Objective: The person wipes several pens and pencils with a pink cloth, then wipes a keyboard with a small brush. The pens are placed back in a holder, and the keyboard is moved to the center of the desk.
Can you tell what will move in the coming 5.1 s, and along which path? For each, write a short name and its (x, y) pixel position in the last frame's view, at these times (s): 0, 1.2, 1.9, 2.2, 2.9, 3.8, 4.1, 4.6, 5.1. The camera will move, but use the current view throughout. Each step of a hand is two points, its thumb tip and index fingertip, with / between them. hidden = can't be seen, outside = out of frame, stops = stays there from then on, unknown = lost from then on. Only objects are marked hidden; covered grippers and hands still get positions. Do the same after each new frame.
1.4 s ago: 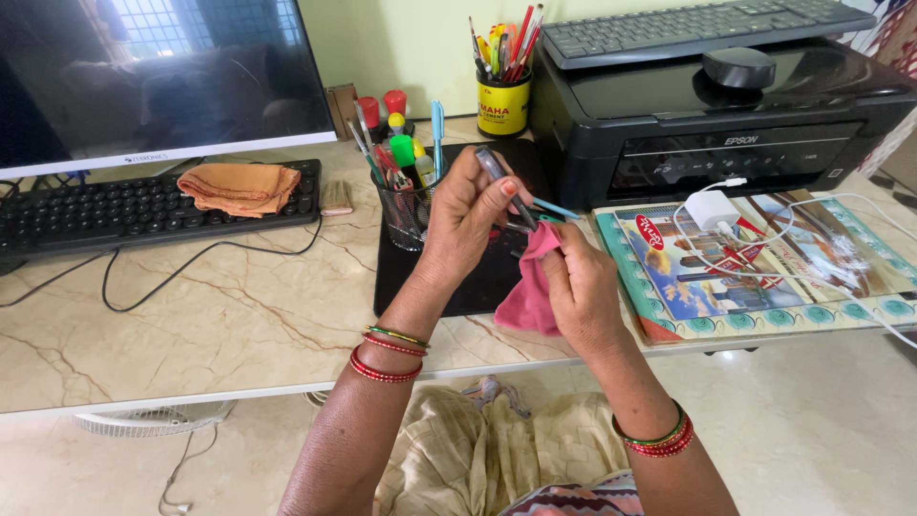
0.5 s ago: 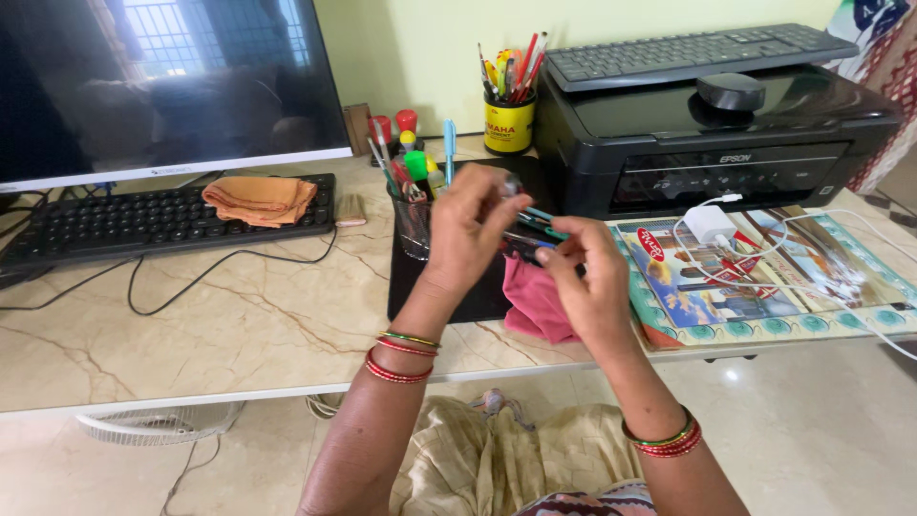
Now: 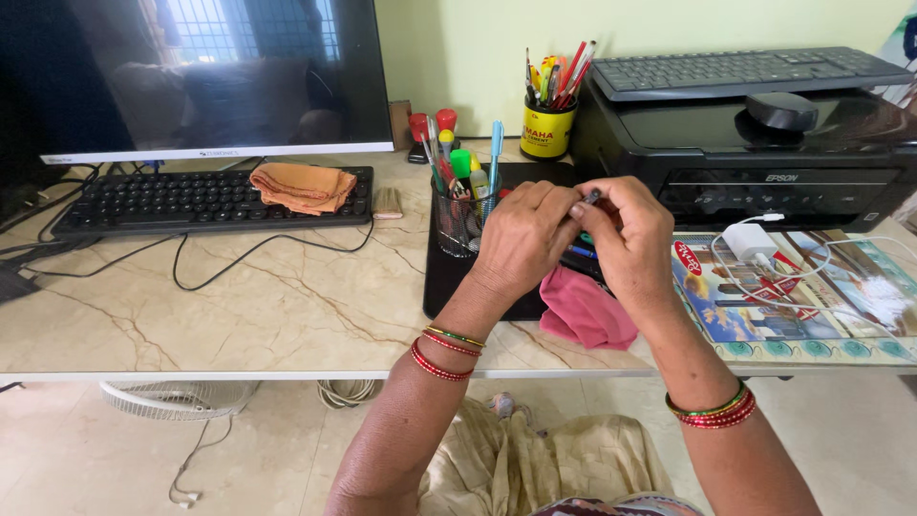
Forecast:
pink cloth: (585, 310) (585, 310) (591, 309) (600, 339) (600, 324) (633, 222) (640, 223) (638, 229) (607, 244)
grey pen with clear cap: (595, 199) (495, 174) (520, 164) stops
clear ballpoint pen with blue ends: (579, 251) (579, 251) (579, 251) (579, 251) (595, 240) (708, 191) (664, 202) (665, 208) (690, 179)
left hand: (580, 216)/(574, 199) (461, 159)/(441, 132) (547, 210)/(558, 188) (544, 242)/(558, 225) (526, 244)/(534, 232) (598, 252)/(599, 228) (595, 250)/(602, 226) (600, 258)/(608, 243) (590, 242)/(577, 205)
right hand: (580, 202)/(584, 191) (490, 144)/(488, 126) (556, 262)/(557, 247) (585, 301)/(583, 295) (606, 301)/(606, 290) (651, 198)/(654, 188) (679, 200)/(672, 199) (674, 206)/(655, 203) (609, 217)/(597, 214)

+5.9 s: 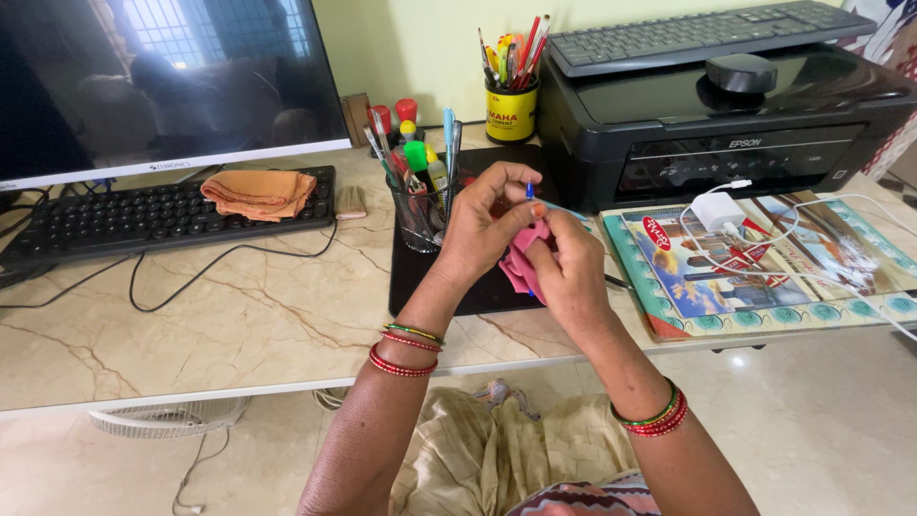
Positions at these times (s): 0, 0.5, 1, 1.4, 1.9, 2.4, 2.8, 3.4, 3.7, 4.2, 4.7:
pink cloth: (524, 255) (520, 261) (520, 263) (520, 263) (519, 263) (517, 268) (509, 269) (514, 290) stops
clear ballpoint pen with blue ends: (532, 215) (510, 196) (524, 213) (509, 202) (515, 210) (517, 215) (490, 206) (494, 170) (546, 177) (526, 117) (464, 127)
left hand: (539, 206)/(535, 182) (503, 172)/(511, 150) (538, 203)/(518, 194) (503, 175)/(513, 156) (514, 186)/(510, 172) (534, 199)/(511, 193) (487, 167)/(465, 168) (452, 152)/(450, 150) (497, 169)/(495, 165) (452, 152)/(449, 153) (432, 153)/(426, 144)
right hand: (533, 238)/(534, 222) (526, 241)/(524, 238) (532, 244)/(531, 232) (529, 241)/(523, 236) (531, 245)/(524, 233) (525, 247)/(525, 243) (515, 256)/(519, 253) (509, 271)/(503, 236) (572, 194)/(552, 184) (548, 104)/(563, 67) (462, 108)/(469, 58)

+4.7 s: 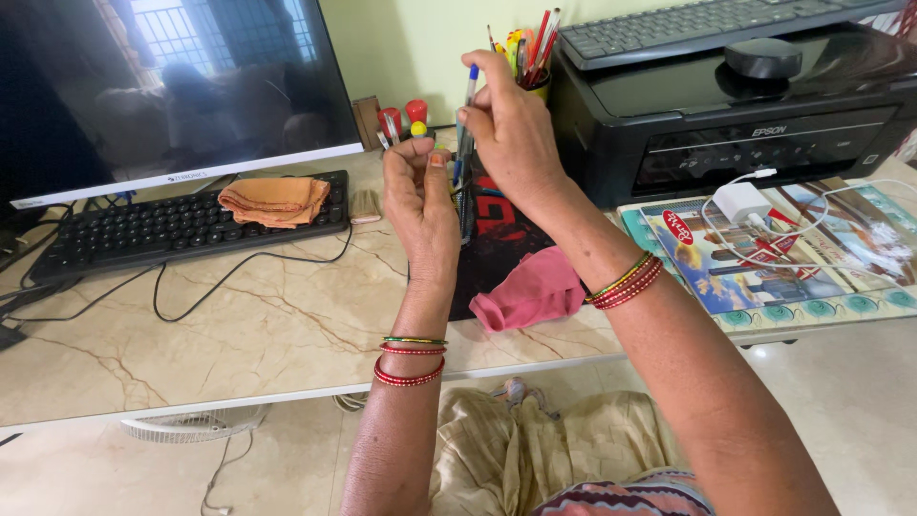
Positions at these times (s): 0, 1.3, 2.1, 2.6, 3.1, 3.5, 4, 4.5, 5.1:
pink cloth: (530, 291) (542, 302) (514, 222) (515, 234) (528, 223) (523, 225) (526, 219) (524, 224) (531, 253)
clear ballpoint pen with blue ends: (466, 129) (460, 187) stops
black pencil: (619, 278) (619, 278) (568, 210) (558, 229) (548, 246) (544, 202) (546, 196) (547, 190) (549, 172)
left hand: (436, 155)/(429, 147) (561, 267)/(556, 243) (486, 183)/(487, 174) (518, 185)/(508, 178) (523, 195)/(526, 169) (510, 179)/(526, 168) (515, 180)/(521, 162) (510, 176)/(535, 169) (546, 193)/(561, 193)
right hand: (464, 109)/(469, 58) (583, 237)/(578, 233) (578, 234)/(585, 225) (540, 241)/(532, 231) (545, 239)/(535, 238) (549, 240)/(549, 230) (541, 251)/(540, 245) (553, 240)/(546, 235) (573, 221)/(569, 207)

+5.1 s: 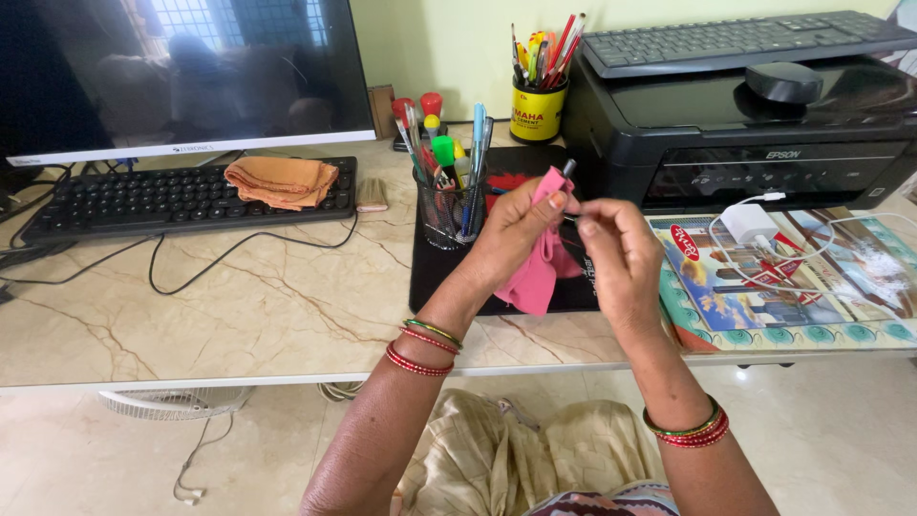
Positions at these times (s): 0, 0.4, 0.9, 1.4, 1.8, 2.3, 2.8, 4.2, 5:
pink cloth: (540, 255) (542, 287) (539, 288) (539, 293) (538, 294) (535, 293) (550, 263) hidden (537, 294)
black pencil: (565, 175) (597, 210) (599, 217) (601, 223) (603, 228) (619, 215) (516, 129) (420, 140) (439, 178)
left hand: (558, 196)/(573, 197) (585, 234)/(594, 240) (589, 243)/(599, 230) (594, 251)/(602, 241) (592, 252)/(598, 243) (585, 254)/(572, 242) (553, 265)/(547, 259) (540, 260)/(537, 248) (549, 260)/(546, 251)
right hand: (583, 227)/(580, 212) (602, 217)/(596, 206) (600, 217)/(604, 213) (609, 212)/(608, 217) (620, 209)/(616, 213) (657, 186)/(652, 194) (563, 77)/(561, 82) (413, 80)/(412, 90) (461, 144)/(470, 127)

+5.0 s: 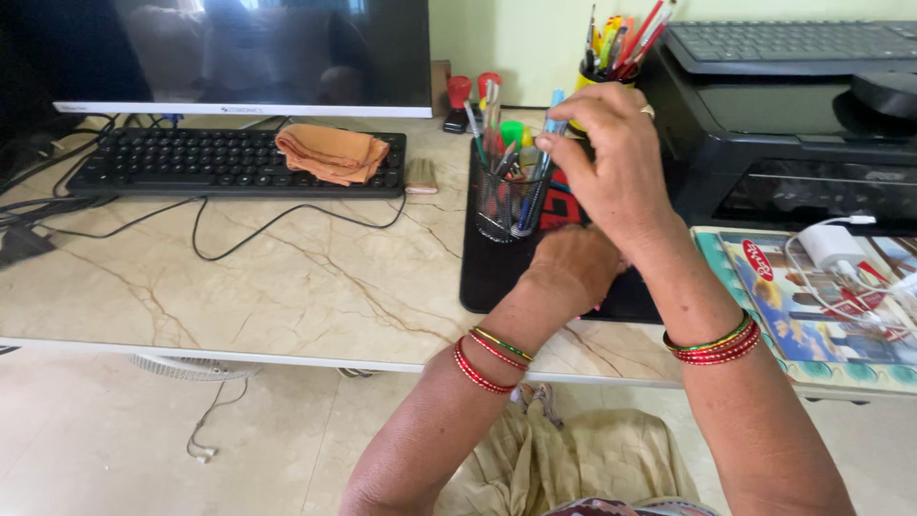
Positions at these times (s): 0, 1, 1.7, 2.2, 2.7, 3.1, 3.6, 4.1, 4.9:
pink cloth: (593, 304) (595, 280) (630, 208) (624, 169) (618, 193) (616, 196) (627, 203) (626, 233) (623, 257)
green pen with silver clip: hidden (611, 222) (669, 132) (645, 180) (623, 223) (628, 184) (635, 132) (668, 157) (676, 163)
left hand: (611, 270)/(607, 258) (611, 249)/(599, 237) (607, 163)/(599, 163) (628, 151)/(623, 129) (622, 140)/(640, 134) (630, 139)/(624, 120) (643, 160)/(651, 142) (646, 162)/(665, 191) (659, 166)/(673, 198)
right hand: (544, 140)/(557, 121) (636, 223)/(632, 219) (677, 160)/(681, 147) (645, 188)/(644, 162) (616, 202)/(608, 187) (613, 223)/(592, 204) (636, 187)/(630, 176) (683, 155)/(662, 136) (698, 145)/(688, 130)

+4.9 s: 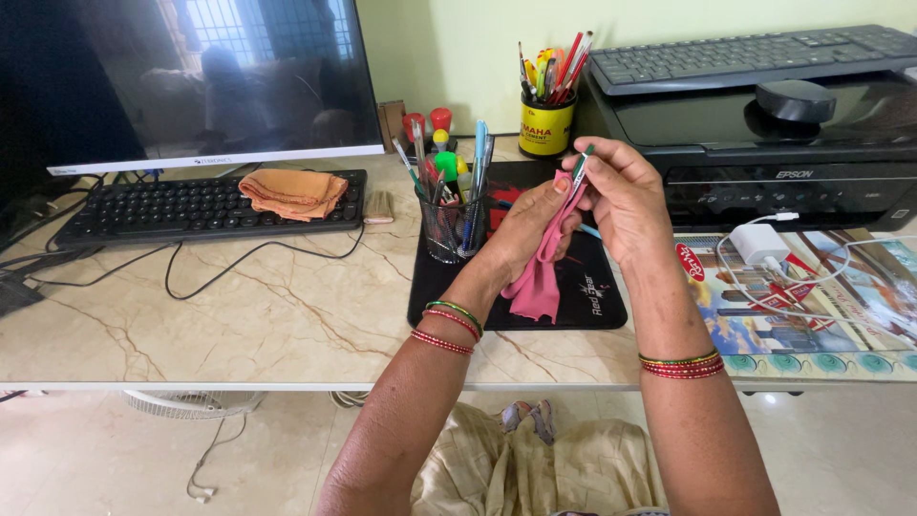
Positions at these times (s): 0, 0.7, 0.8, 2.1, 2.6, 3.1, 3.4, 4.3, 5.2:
pink cloth: (543, 262) (545, 262) (546, 261) (545, 264) (549, 267) (545, 268) (550, 267) (570, 265) (533, 274)
green pen with silver clip: (577, 175) (580, 175) (586, 176) (590, 171) (604, 172) (598, 173) (620, 168) (587, 172) (486, 167)
left hand: (562, 179)/(581, 206) (570, 183)/(584, 209) (578, 188)/(590, 211) (583, 196)/(588, 211) (591, 208)/(596, 215) (588, 206)/(589, 215) (595, 216)/(585, 219) (561, 291)/(552, 260) (467, 200)/(469, 185)
right hand: (592, 158)/(583, 145) (596, 156)/(585, 150) (598, 157)/(597, 155) (606, 152)/(605, 144) (619, 146)/(626, 144) (614, 150)/(609, 143) (642, 139)/(637, 133) (615, 142)/(619, 124) (490, 151)/(492, 131)

